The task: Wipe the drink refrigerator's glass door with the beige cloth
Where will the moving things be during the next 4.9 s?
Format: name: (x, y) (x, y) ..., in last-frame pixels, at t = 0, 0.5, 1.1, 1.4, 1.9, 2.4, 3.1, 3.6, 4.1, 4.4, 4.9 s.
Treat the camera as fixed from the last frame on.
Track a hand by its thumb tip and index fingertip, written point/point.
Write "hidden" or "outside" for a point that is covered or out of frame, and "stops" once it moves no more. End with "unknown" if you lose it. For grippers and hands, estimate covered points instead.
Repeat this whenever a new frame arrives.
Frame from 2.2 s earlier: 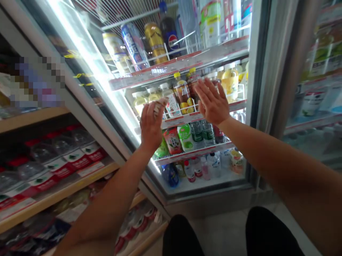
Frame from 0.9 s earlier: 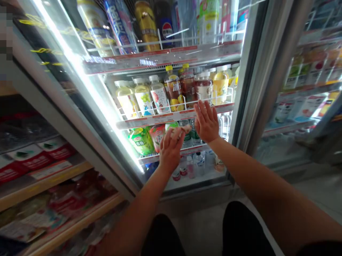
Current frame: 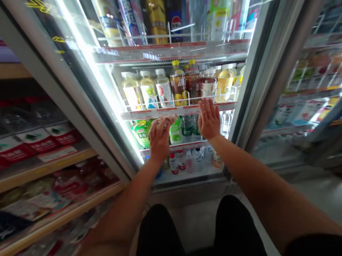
beige cloth: (166, 122) (168, 113) (162, 131) (157, 103) (146, 95) (130, 82) (159, 70) (163, 84) (177, 79) (181, 83) (191, 80)
left hand: (165, 133)/(169, 121) (161, 126)/(160, 111) (129, 120)/(118, 104) (133, 120)/(121, 104) stops
right hand: (201, 116)/(198, 100) (189, 121)/(174, 107) (164, 138)/(159, 137) (154, 115)/(141, 108) (137, 102)/(126, 95) (119, 92)/(110, 87) (152, 80)/(143, 76) (162, 91)/(153, 89) (172, 90)/(162, 86) (180, 88)/(170, 83) (185, 88)/(175, 85)

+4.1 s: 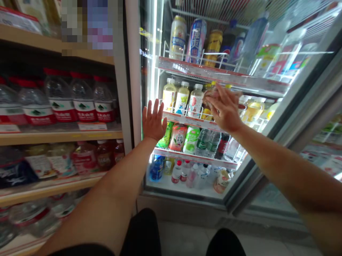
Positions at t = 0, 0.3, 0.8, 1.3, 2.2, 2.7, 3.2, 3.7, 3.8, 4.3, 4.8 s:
beige cloth: (220, 98) (222, 102) (233, 102) (244, 99) (211, 105) (194, 111) (189, 119) (182, 113) (182, 102) (174, 112) (186, 109)
left hand: (166, 118)/(162, 102) (166, 118)/(162, 103) (166, 118)/(162, 103) (166, 118)/(163, 103) (166, 118)/(163, 104) (166, 119)/(163, 104) (166, 118)/(163, 104) (166, 119)/(163, 104) (166, 119)/(163, 104) (182, 130)/(183, 115) (183, 121)/(191, 115)
right hand: (212, 105)/(204, 99) (219, 106)/(212, 99) (224, 107)/(216, 102) (234, 108)/(228, 98) (206, 116)/(198, 109) (188, 119)/(180, 113) (184, 125)/(176, 121) (179, 119)/(170, 111) (183, 110)/(174, 96) (180, 116)/(170, 105) (237, 104)/(244, 85)

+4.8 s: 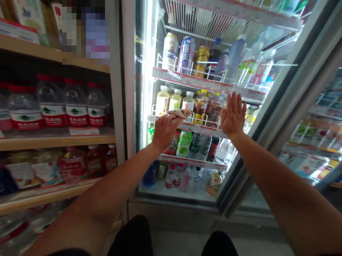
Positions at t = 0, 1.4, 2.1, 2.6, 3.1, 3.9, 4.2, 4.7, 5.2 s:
beige cloth: (177, 114) (206, 90) (185, 73) (174, 84) (165, 100) (166, 79) (178, 90) (193, 84) (217, 96)
left hand: (175, 125)/(182, 120) (200, 99)/(212, 91) (179, 88)/(189, 75) (169, 97)/(178, 86) (158, 109)/(169, 100) (161, 94)/(170, 82) (170, 100)/(182, 92) (185, 97)/(196, 88) (212, 108)/(224, 96)

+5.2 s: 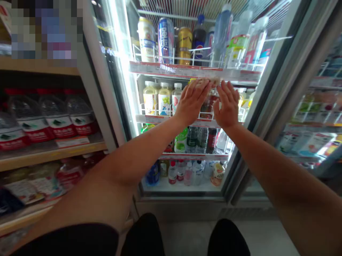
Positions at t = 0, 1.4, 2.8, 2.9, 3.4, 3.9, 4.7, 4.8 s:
beige cloth: (204, 84) (186, 91) (167, 68) (181, 53) (205, 61) (219, 84) (206, 102) (187, 118)
left hand: (201, 98)/(211, 83) (153, 87)/(153, 65) (141, 85)/(139, 62) (142, 85)/(138, 62) (146, 84)/(135, 62) (142, 83)/(135, 64) (143, 85)/(137, 65) (143, 85)/(139, 66)
right hand: (217, 102)/(215, 85) (187, 94)/(178, 80) (168, 78)/(159, 65) (179, 67)/(174, 51) (206, 70)/(202, 55) (220, 92)/(215, 77) (208, 111)/(202, 98) (193, 124)/(181, 118)

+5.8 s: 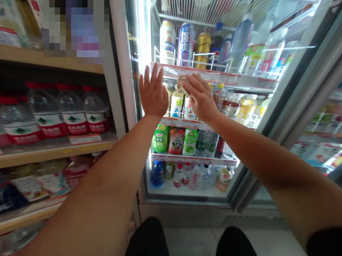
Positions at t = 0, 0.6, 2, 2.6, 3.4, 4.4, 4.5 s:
beige cloth: (186, 83) (181, 70) (179, 58) (211, 64) (193, 69) (154, 81) (148, 73)
left hand: (164, 86)/(163, 69) (164, 88)/(165, 69) (186, 76)/(183, 73) (213, 81)/(222, 63) (185, 82)/(201, 67) (151, 92)/(161, 78) (146, 88)/(155, 71)
right hand: (190, 96)/(176, 85) (181, 78)/(171, 61) (229, 93)/(233, 73) (231, 94)/(232, 74) (230, 95)/(233, 75) (230, 96)/(234, 78) (231, 96)/(234, 78)

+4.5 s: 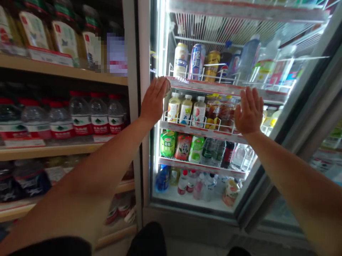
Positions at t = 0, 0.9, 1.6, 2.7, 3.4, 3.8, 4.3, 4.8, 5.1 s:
beige cloth: (163, 85) (158, 104) (167, 120) (183, 79) (200, 90) (206, 90) (215, 92) (221, 79) (227, 92)
left hand: (160, 97)/(169, 83) (155, 115)/(163, 103) (164, 126)/(174, 118) (177, 91)/(188, 77) (194, 96)/(202, 84) (198, 96)/(209, 85) (206, 100)/(219, 91) (212, 88)/(225, 78) (221, 96)/(233, 88)

